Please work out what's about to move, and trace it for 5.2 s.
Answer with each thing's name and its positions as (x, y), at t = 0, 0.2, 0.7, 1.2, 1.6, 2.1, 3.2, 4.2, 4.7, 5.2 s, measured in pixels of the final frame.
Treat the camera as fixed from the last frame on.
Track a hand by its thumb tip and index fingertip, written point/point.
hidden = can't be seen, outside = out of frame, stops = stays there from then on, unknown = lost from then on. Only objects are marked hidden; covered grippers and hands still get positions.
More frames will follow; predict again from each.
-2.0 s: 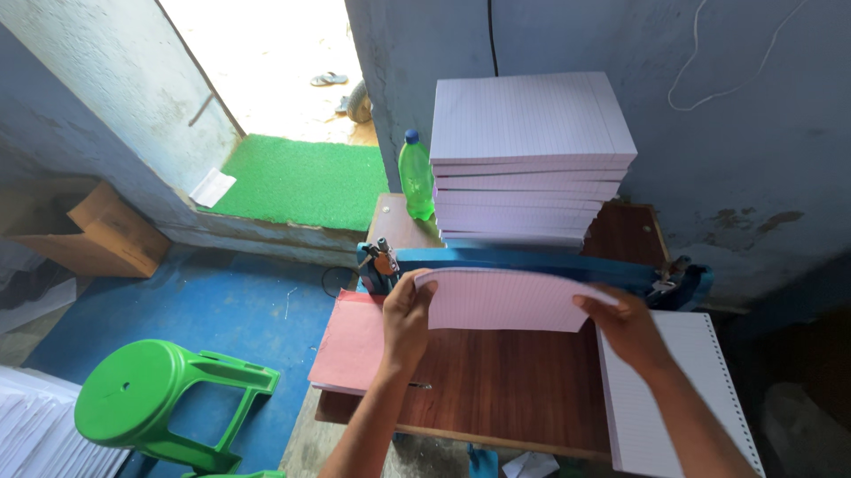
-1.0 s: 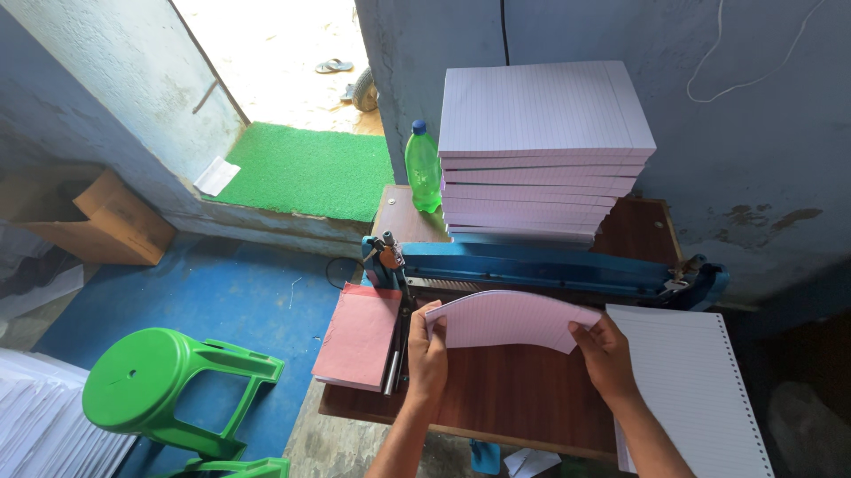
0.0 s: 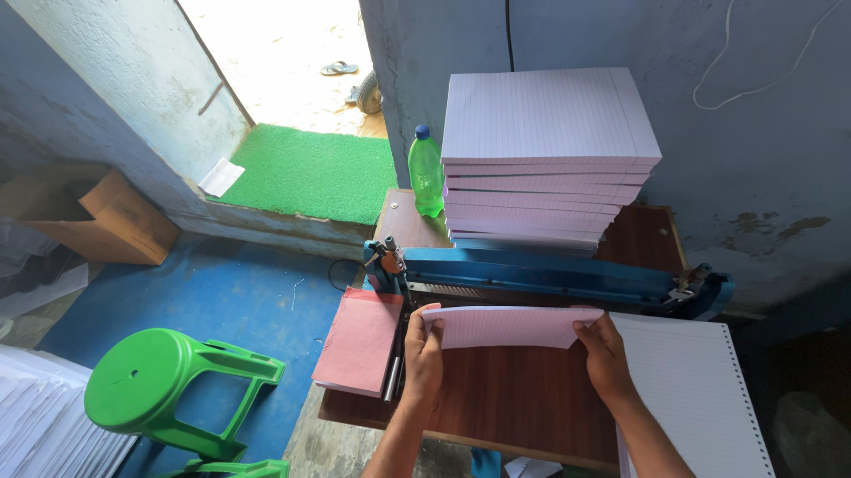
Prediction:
bunch of lined paper sheets: (511, 327) (511, 325) (511, 328) (511, 329) (510, 338) (504, 352) (497, 341) (484, 340) stops
left hand: (438, 321)/(440, 308) (439, 322)/(444, 311) (439, 323)/(444, 318) (439, 322)/(445, 319) (437, 327)/(442, 322) (430, 355)/(437, 344) (433, 357)/(423, 346) (442, 370)/(446, 370) (445, 369)/(445, 370) (450, 367)/(449, 367)
right hand: (577, 322)/(570, 312) (576, 323)/(570, 316) (576, 323)/(572, 315) (601, 321)/(591, 322) (597, 326)/(591, 325) (580, 366)/(576, 356) (555, 368)/(566, 361) (530, 401)/(546, 361) (534, 393)/(554, 351) (533, 390)/(548, 351)

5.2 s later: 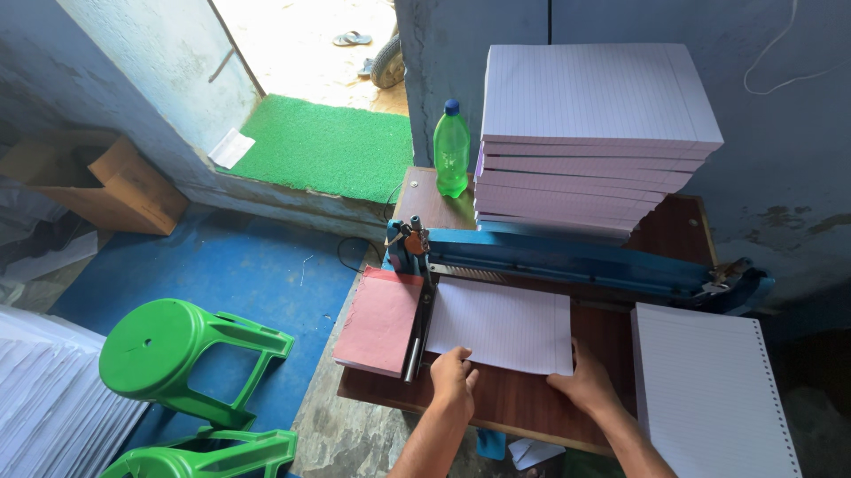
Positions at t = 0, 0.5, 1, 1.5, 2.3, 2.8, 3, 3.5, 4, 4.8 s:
bunch of lined paper sheets: (501, 325) (502, 325) (503, 326) (504, 325) (503, 326) (501, 326) (502, 326) (502, 332) (506, 336) (565, 297)
left hand: (466, 351)/(463, 350) (459, 355)/(462, 352) (462, 356)/(463, 354) (464, 355)/(466, 352) (464, 356)/(465, 352) (462, 357)/(464, 354) (459, 357)/(460, 354) (469, 381)/(466, 364) (491, 390)/(509, 362) (517, 295)/(523, 287)
right hand: (549, 377)/(565, 339) (543, 374)/(550, 350) (535, 374)/(544, 355) (537, 375)/(550, 348) (538, 375)/(547, 350) (536, 374)/(545, 353) (543, 359)/(563, 342) (564, 366)/(562, 370) (569, 375)/(571, 378) (589, 339)/(585, 324)

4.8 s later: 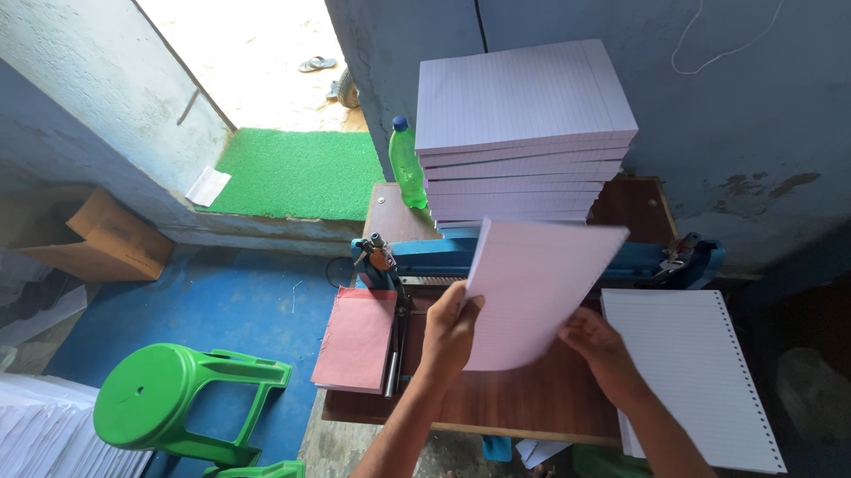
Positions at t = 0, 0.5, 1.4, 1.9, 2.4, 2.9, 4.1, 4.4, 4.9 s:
bunch of lined paper sheets: (532, 292) (585, 331) (678, 380) (679, 378) (678, 379) (682, 378) (684, 365) stops
left hand: (482, 297)/(487, 288) (527, 325)/(533, 318) (620, 360)/(615, 359) (618, 361)/(601, 339) (639, 362)/(620, 349) (659, 373)/(626, 359) (512, 139)/(508, 128) (506, 143)/(509, 137) (505, 142)/(508, 137)
right hand: (562, 330)/(559, 315) (646, 352)/(637, 333) (734, 398)/(740, 388) (733, 401)/(740, 394) (738, 369)/(743, 381) (730, 362)/(734, 380) (585, 147)/(583, 123) (585, 139)/(583, 129) (587, 132)/(584, 127)

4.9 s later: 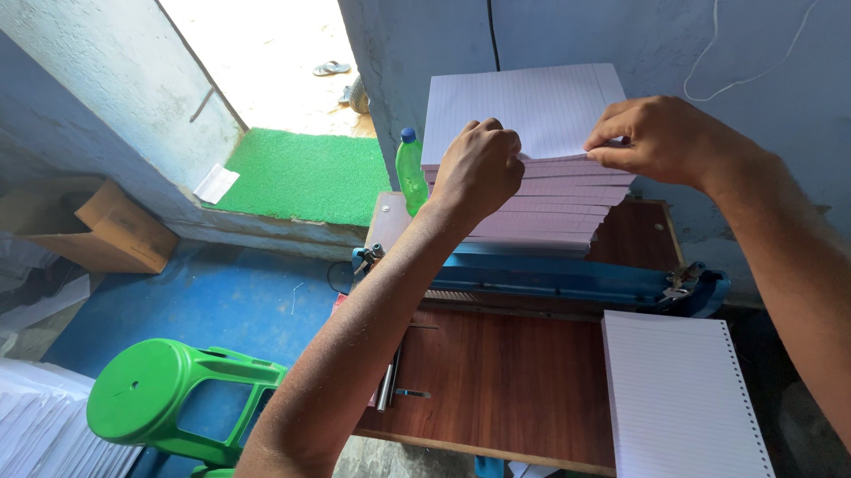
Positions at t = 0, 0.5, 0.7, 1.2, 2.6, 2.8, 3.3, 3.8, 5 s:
bunch of lined paper sheets: (531, 113) (531, 113) (531, 113) (531, 111) (542, 140) (544, 144) (544, 226) (503, 336) (502, 337)
left hand: (510, 161)/(514, 156) (515, 157)/(510, 156) (515, 157)/(508, 158) (540, 162)/(528, 147) (441, 173)/(439, 168) (445, 173)/(435, 165) (429, 176)/(423, 180) (433, 322)/(431, 321) (430, 335)/(435, 329)
right hand: (594, 156)/(592, 150) (596, 157)/(595, 155) (598, 157)/(596, 155) (589, 147)/(599, 140) (645, 161)/(637, 143) (654, 161)/(652, 150) (676, 211)/(679, 207) (576, 334)/(572, 328) (572, 331)/(569, 322)

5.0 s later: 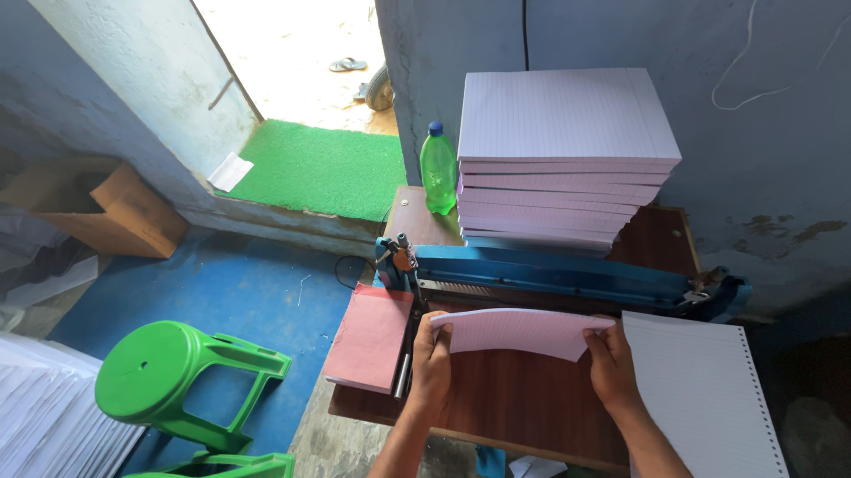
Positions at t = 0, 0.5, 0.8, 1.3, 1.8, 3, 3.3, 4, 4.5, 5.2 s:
bunch of lined paper sheets: (520, 332) (521, 335) (524, 349) (513, 351) (507, 351) (493, 343) stops
left hand: (447, 327)/(453, 321) (448, 329)/(453, 324) (444, 343)/(449, 336) (441, 366)/(456, 352) (434, 379)/(450, 359) (450, 374)/(452, 372) stops
right hand: (587, 331)/(584, 322) (623, 332)/(604, 329) (612, 347)/(603, 348) (589, 378)/(590, 375) (579, 389)/(589, 383) (557, 375)/(563, 366) (543, 395)/(563, 364) stops

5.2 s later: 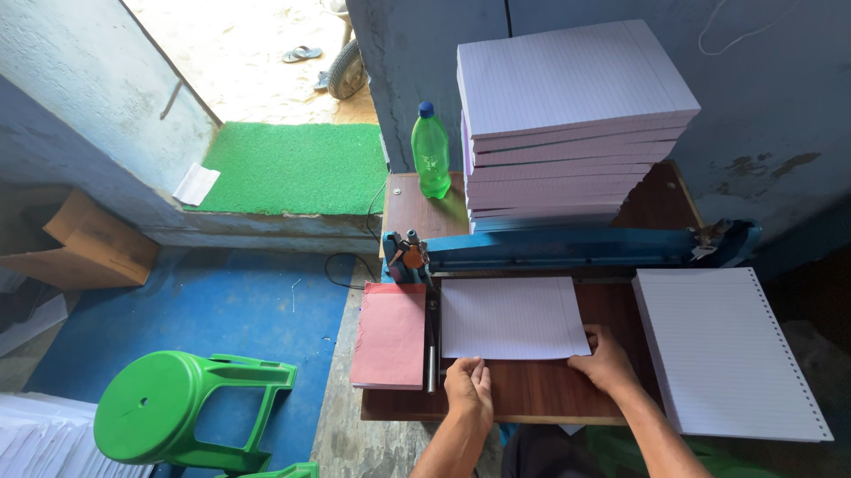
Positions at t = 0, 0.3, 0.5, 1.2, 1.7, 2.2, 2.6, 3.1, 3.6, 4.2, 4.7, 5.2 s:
bunch of lined paper sheets: (512, 319) (512, 318) (511, 318) (509, 325) (519, 330) (538, 311) (593, 294) (662, 356) (709, 355) stops
left hand: (473, 359)/(471, 359) (473, 359)/(469, 360) (472, 360)/(469, 357) (496, 385)/(487, 365) (508, 378)/(515, 345) (523, 325)/(529, 314) (547, 296)/(554, 288) (606, 337)/(607, 342) (663, 341)/(646, 351) (665, 342)/(647, 347) (665, 342)/(606, 321) (685, 365)/(624, 343)
right hand: (569, 361)/(585, 329) (569, 361)/(585, 328) (567, 362)/(583, 329) (577, 356)/(575, 355) (582, 364)/(584, 366) (609, 319)/(597, 317) (621, 322)/(617, 307) (710, 365)/(708, 355) (748, 365)/(756, 349) (749, 366)/(761, 351) (752, 346)/(771, 347) (746, 338)/(754, 348)

